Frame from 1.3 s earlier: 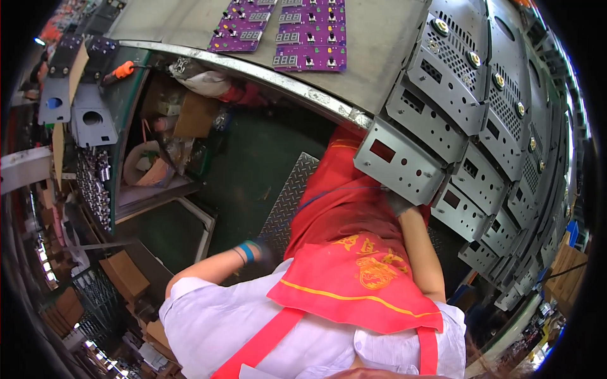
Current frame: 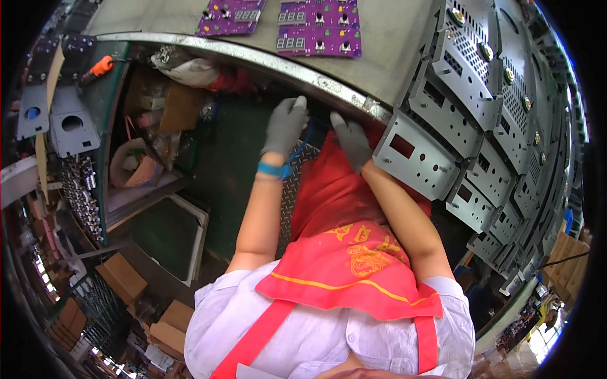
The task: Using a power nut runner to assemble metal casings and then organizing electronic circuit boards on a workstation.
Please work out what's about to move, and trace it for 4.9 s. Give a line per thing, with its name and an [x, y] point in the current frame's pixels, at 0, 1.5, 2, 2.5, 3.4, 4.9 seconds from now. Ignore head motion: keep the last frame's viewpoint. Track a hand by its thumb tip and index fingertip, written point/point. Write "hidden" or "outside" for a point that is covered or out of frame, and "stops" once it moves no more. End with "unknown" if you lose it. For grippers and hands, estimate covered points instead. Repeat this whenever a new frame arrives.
purple circuit board: [319, 28] [425, 198] [406, 228] [402, 184] [438, 225] [437, 246]
purple circuit board: hidden hidden hidden [554, 159] [515, 138] [515, 138]
left hand: [310, 105]/[306, 105] [405, 280]/[423, 270] [457, 265]/[468, 227] [469, 209]/[442, 184] [449, 243]/[450, 202] [451, 255]/[457, 225]
right hand: [334, 119]/[337, 116] [461, 266]/[490, 233] [471, 269]/[490, 252] [538, 176]/[543, 157] [472, 236]/[480, 207] [444, 249]/[465, 233]

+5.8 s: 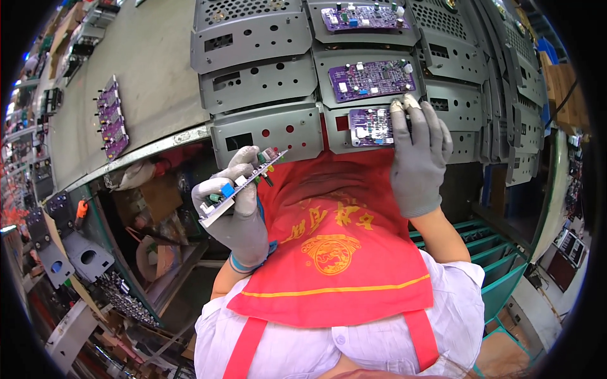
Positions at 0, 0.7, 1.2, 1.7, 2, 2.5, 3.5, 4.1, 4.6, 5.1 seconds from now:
purple circuit board: [242, 186] [279, 227] [261, 134] [260, 143] stops
purple circuit board: [377, 126] [353, 129] stops
purple circuit board: [112, 118] [112, 118] [112, 118] [109, 123] [99, 150] [133, 201] [175, 219] [188, 206] [203, 214] [167, 212]
left hand: [253, 185]/[228, 180] [294, 209]/[272, 207] [108, 142]/[97, 148] [112, 135]/[111, 141] [138, 182]/[129, 161] [160, 288]/[129, 250] [152, 236]/[158, 205] [173, 223]/[173, 198] [231, 226]/[171, 179] [137, 206]/[150, 195]
right hand: [403, 137]/[397, 104] [318, 205]/[292, 173] [292, 138]/[274, 121] [290, 157]/[275, 144] [219, 199]/[177, 157] [196, 195]/[157, 184] [275, 27]/[253, 6] [269, 48]/[241, 12] [254, 200]/[223, 183] [309, 66]/[285, 46]

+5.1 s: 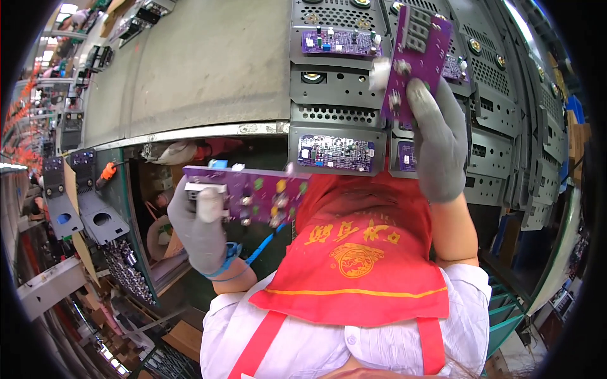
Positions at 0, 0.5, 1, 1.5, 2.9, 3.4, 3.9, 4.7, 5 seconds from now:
purple circuit board: [247, 192] [234, 191] [277, 195] [395, 187] [444, 225] [487, 148] hidden hidden hidden
purple circuit board: [415, 66] [337, 88] [339, 83] stops
purple circuit board: hidden hidden hidden hidden hidden hidden hidden [139, 285] [122, 288]
small white foam piece: [379, 75] [359, 70] stops
left hand: [210, 179]/[217, 174] [198, 186]/[210, 182] [280, 212]/[264, 187] [403, 202]/[371, 154] [459, 229]/[475, 209] [408, 184]/[397, 136] [245, 225]/[242, 225] [141, 280]/[142, 281] [133, 284]/[133, 281]
right hand: [401, 99]/[384, 77] [367, 105]/[354, 79] [337, 174]/[328, 137] [412, 205]/[422, 170] [452, 228]/[471, 200] [501, 165]/[502, 145] [504, 146]/[494, 129] [377, 113]/[343, 105] [322, 166]/[304, 153]

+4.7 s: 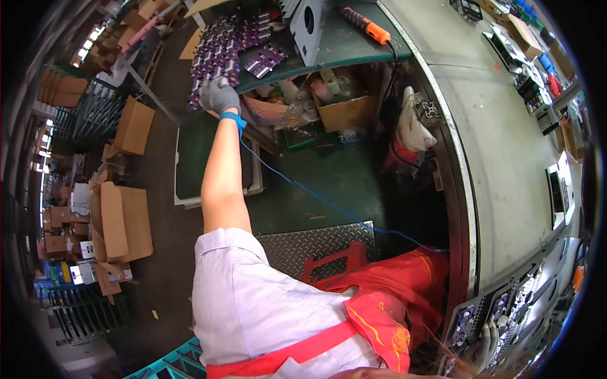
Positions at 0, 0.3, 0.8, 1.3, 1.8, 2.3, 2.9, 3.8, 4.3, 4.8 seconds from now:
purple circuit board: [214, 76] [246, 80] [439, 284] [435, 373] outside outside outside outside outside outside
left hand: [222, 78]/[220, 79] [267, 105]/[265, 98] [420, 361]/[442, 335] outside/[461, 373] outside/[464, 363] outside/[461, 354] outside outside outside outside
right hand: [483, 342]/[489, 324] [461, 328]/[467, 313] [442, 347]/[451, 332] outside outside outside outside outside outside outside

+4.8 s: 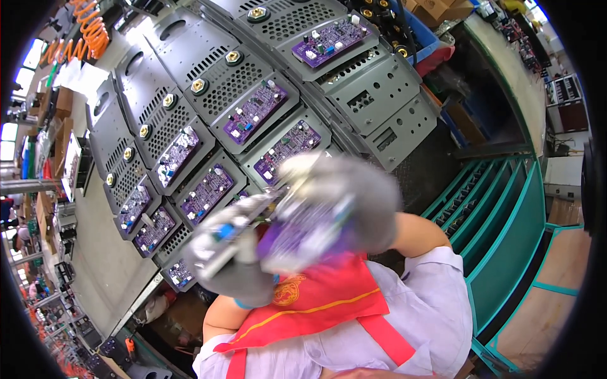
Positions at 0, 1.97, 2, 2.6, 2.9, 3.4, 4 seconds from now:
purple circuit board: [232, 232] [408, 136] [408, 136] [408, 136] [408, 136] hidden hidden
purple circuit board: [305, 232] [380, 100] [380, 100] [380, 100] [380, 100] hidden hidden
small white foam piece: [147, 220] [147, 220] [147, 220] [146, 220] [144, 217] [151, 318] outside
left hand: [234, 234]/[217, 214] [334, 273]/[333, 251] [327, 273]/[324, 254] [161, 273]/[150, 266] [164, 241]/[153, 234] [154, 320]/[152, 317] outside
right hand: [321, 201]/[313, 158] [379, 189]/[363, 184] [361, 191]/[346, 188] [149, 213]/[141, 214] [145, 209]/[142, 207] [177, 256]/[140, 251] [181, 277]/[169, 268]

